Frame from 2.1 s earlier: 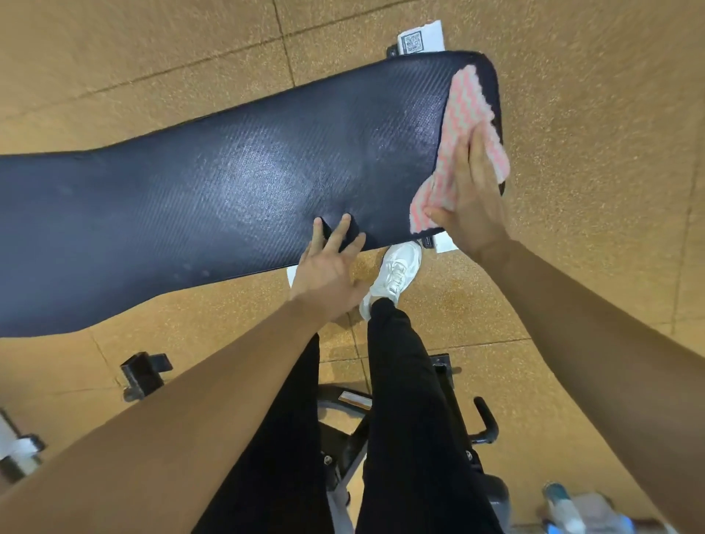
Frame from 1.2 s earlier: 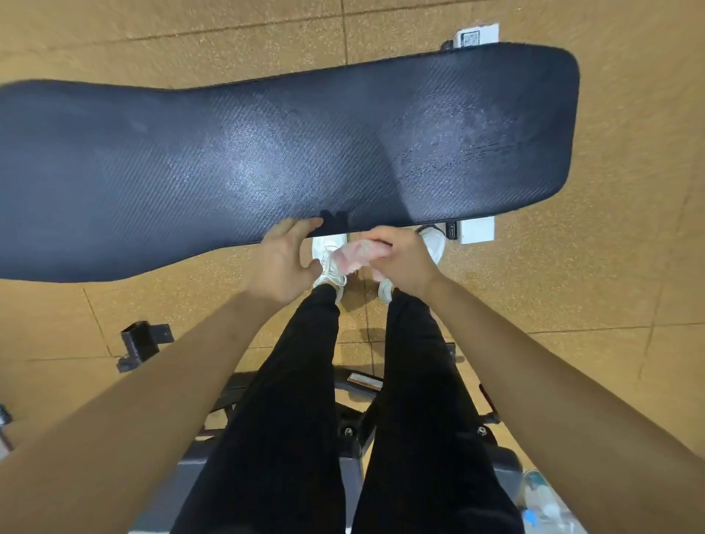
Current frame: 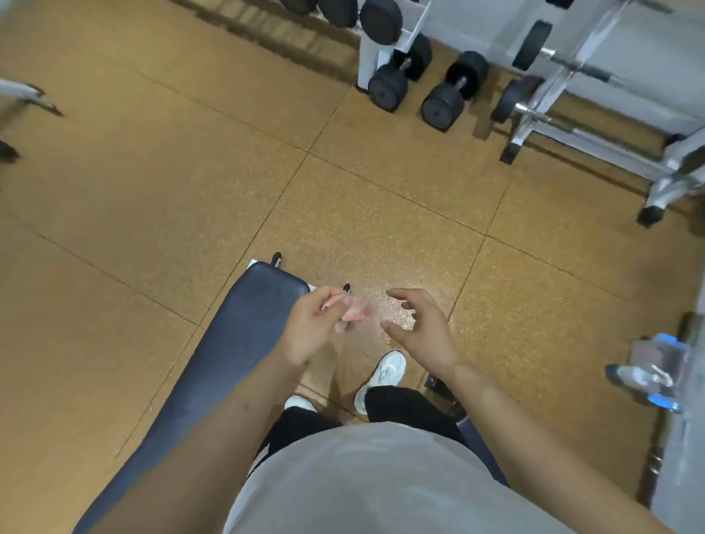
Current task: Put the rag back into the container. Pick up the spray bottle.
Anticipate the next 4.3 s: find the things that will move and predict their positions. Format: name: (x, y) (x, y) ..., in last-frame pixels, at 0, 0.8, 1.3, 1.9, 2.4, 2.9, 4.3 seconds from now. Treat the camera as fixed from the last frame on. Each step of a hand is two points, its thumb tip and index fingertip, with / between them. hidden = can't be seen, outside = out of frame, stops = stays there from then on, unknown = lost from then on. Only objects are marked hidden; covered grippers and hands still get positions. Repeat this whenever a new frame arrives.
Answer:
pink and white rag: (349, 307) (532, 171) (634, 141) outside outside outside outside
white and teal spray bottle: (633, 377) (633, 377) (633, 377) (633, 377) (633, 377) (629, 375) outside
left hand: (346, 300)/(350, 308) (515, 166)/(522, 161) (643, 127)/(636, 139) outside outside outside outside
right hand: (381, 324)/(384, 295) (566, 185)/(562, 179) (655, 153)/(653, 155) outside outside (658, 367)/(672, 377) outside

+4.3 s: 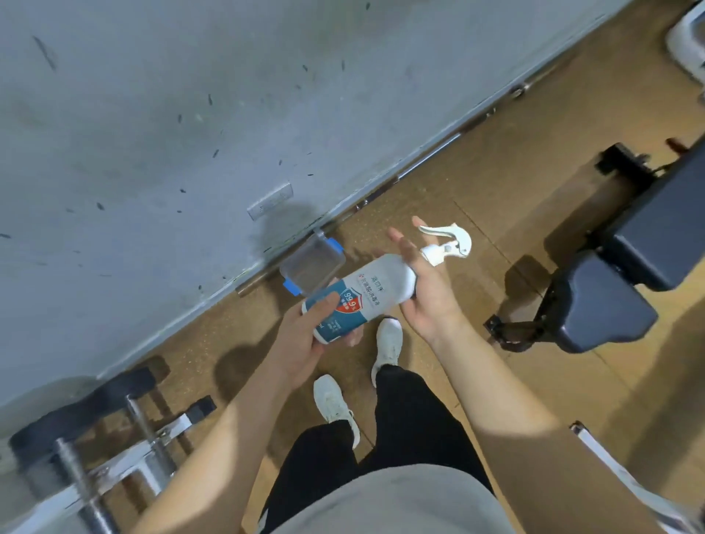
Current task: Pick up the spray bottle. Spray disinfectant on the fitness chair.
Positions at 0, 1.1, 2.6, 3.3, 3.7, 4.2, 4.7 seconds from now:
pink and white rag: (354, 337) (671, 365) outside outside outside outside outside
white and teal spray bottle: (374, 290) (659, 337) outside outside outside outside outside
left hand: (336, 299)/(344, 290) (697, 319)/(658, 326) outside outside outside outside outside
right hand: (398, 240)/(408, 222) outside outside outside outside outside outside

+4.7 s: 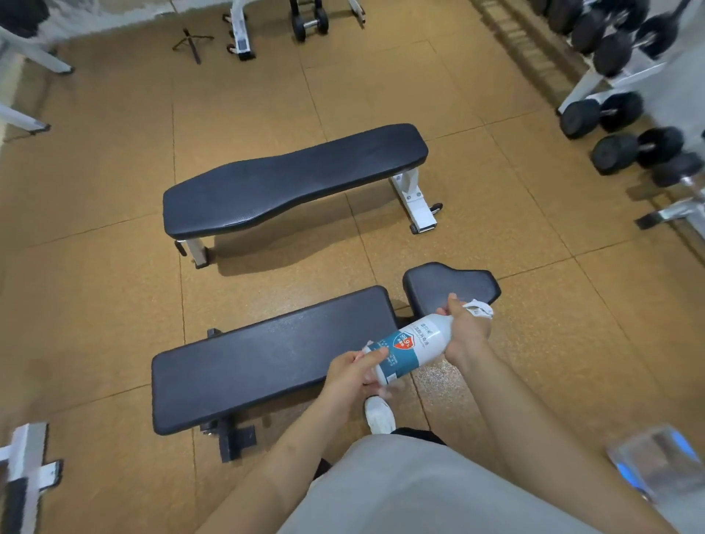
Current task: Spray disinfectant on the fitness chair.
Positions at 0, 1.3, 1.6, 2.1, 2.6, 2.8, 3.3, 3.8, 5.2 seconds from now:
pink and white rag: (372, 385) hidden hidden (382, 403) (417, 399) (425, 396) (434, 387) (436, 398) (255, 441)
white and teal spray bottle: (416, 344) (387, 424) (392, 416) (432, 403) (461, 395) (467, 392) (476, 380) (474, 392) (291, 431)
left hand: (388, 355)/(378, 358) (364, 482)/(375, 428) (376, 468)/(377, 413) (421, 454)/(407, 391) (456, 449)/(442, 384) (464, 444)/(448, 381) (473, 429)/(456, 373) (478, 442)/(457, 386) (277, 482)/(286, 424)
right hand: (442, 296)/(449, 307) (416, 355)/(428, 362) (413, 351)/(431, 354) (458, 352)/(476, 345) (481, 349)/(502, 341) (491, 351)/(509, 342) (489, 323)/(509, 329) (477, 341)/(503, 335) (285, 387)/(322, 364)

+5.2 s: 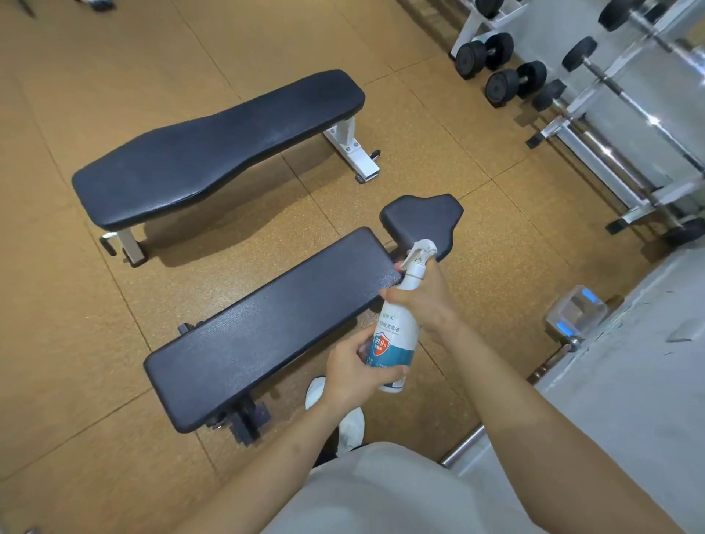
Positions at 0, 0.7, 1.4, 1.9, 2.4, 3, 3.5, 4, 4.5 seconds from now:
pink and white rag: (365, 350) hidden hidden hidden (64, 526) hidden hidden outside outside
white and teal spray bottle: (398, 328) (386, 386) (194, 479) (137, 499) (112, 481) outside outside outside outside
left hand: (406, 368)/(385, 328) (397, 440)/(372, 386) outside/(187, 477) outside/(134, 497) outside/(104, 489) outside outside outside outside
right hand: (380, 293)/(402, 267) (380, 335)/(395, 318) (187, 420)/(208, 401) (131, 434)/(147, 418) (109, 419)/(122, 408) outside outside outside outside

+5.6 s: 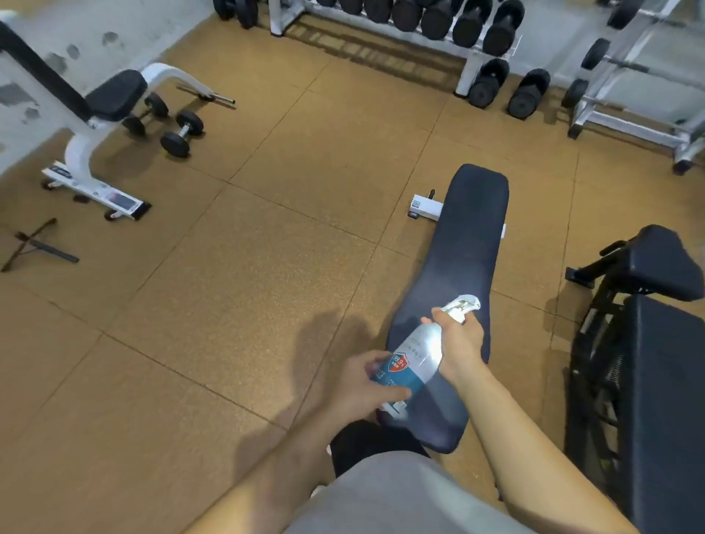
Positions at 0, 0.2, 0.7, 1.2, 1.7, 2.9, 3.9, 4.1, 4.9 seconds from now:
white and teal spray bottle: (416, 357) (415, 308) (461, 281) (437, 237) (426, 206) (460, 132) (424, 189) (422, 214) (448, 131)
left hand: (410, 398)/(395, 361) (403, 336)/(396, 308) (438, 296)/(441, 271) (404, 239)/(418, 229) (396, 198)/(414, 195) (438, 120)/(452, 124) (407, 159)/(431, 181) (406, 182)/(430, 202) (429, 104)/(445, 126)
right hand: (432, 312)/(442, 313) (437, 274)/(446, 276) (495, 260)/(504, 265) (483, 227)/(490, 242) (476, 204)/(481, 221) (494, 140)/(495, 150) (445, 217)/(441, 229) (443, 246)/(437, 260) (477, 150)/(474, 159)

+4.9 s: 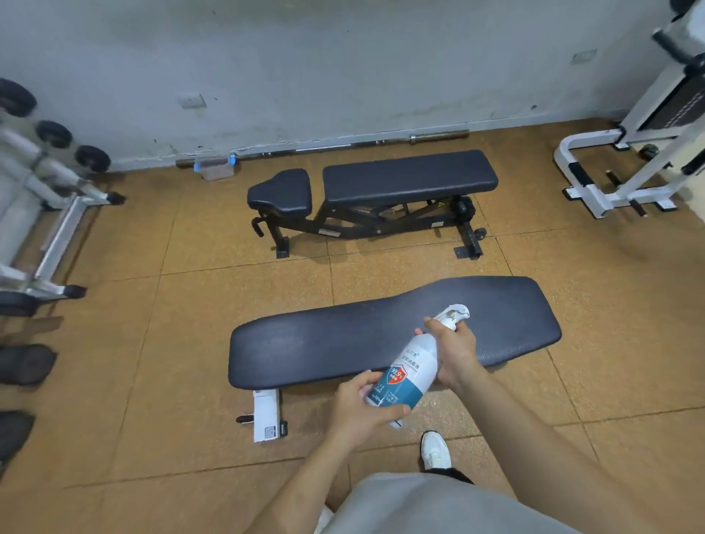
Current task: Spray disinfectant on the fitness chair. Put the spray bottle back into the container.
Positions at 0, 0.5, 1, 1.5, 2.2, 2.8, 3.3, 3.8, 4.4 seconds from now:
pink and white rag: hidden hidden hidden hidden outside hidden hidden (92, 77) (167, 107)
white and teal spray bottle: (410, 372) (221, 424) (98, 384) (33, 302) outside (54, 129) (68, 88) (106, 64) (187, 103)
left hand: (411, 414)/(389, 383) (210, 475)/(202, 443) (76, 422)/(74, 404) (18, 334)/(18, 316) outside (45, 136)/(56, 139) (57, 97)/(66, 96) (95, 79)/(99, 77) (168, 111)/(172, 111)
right hand: (422, 322)/(432, 323) (229, 365)/(242, 359) (114, 336)/(130, 331) (43, 257)/(58, 257) outside (69, 97)/(70, 101) (87, 62)/(91, 68) (117, 51)/(118, 54) (191, 94)/(194, 96)

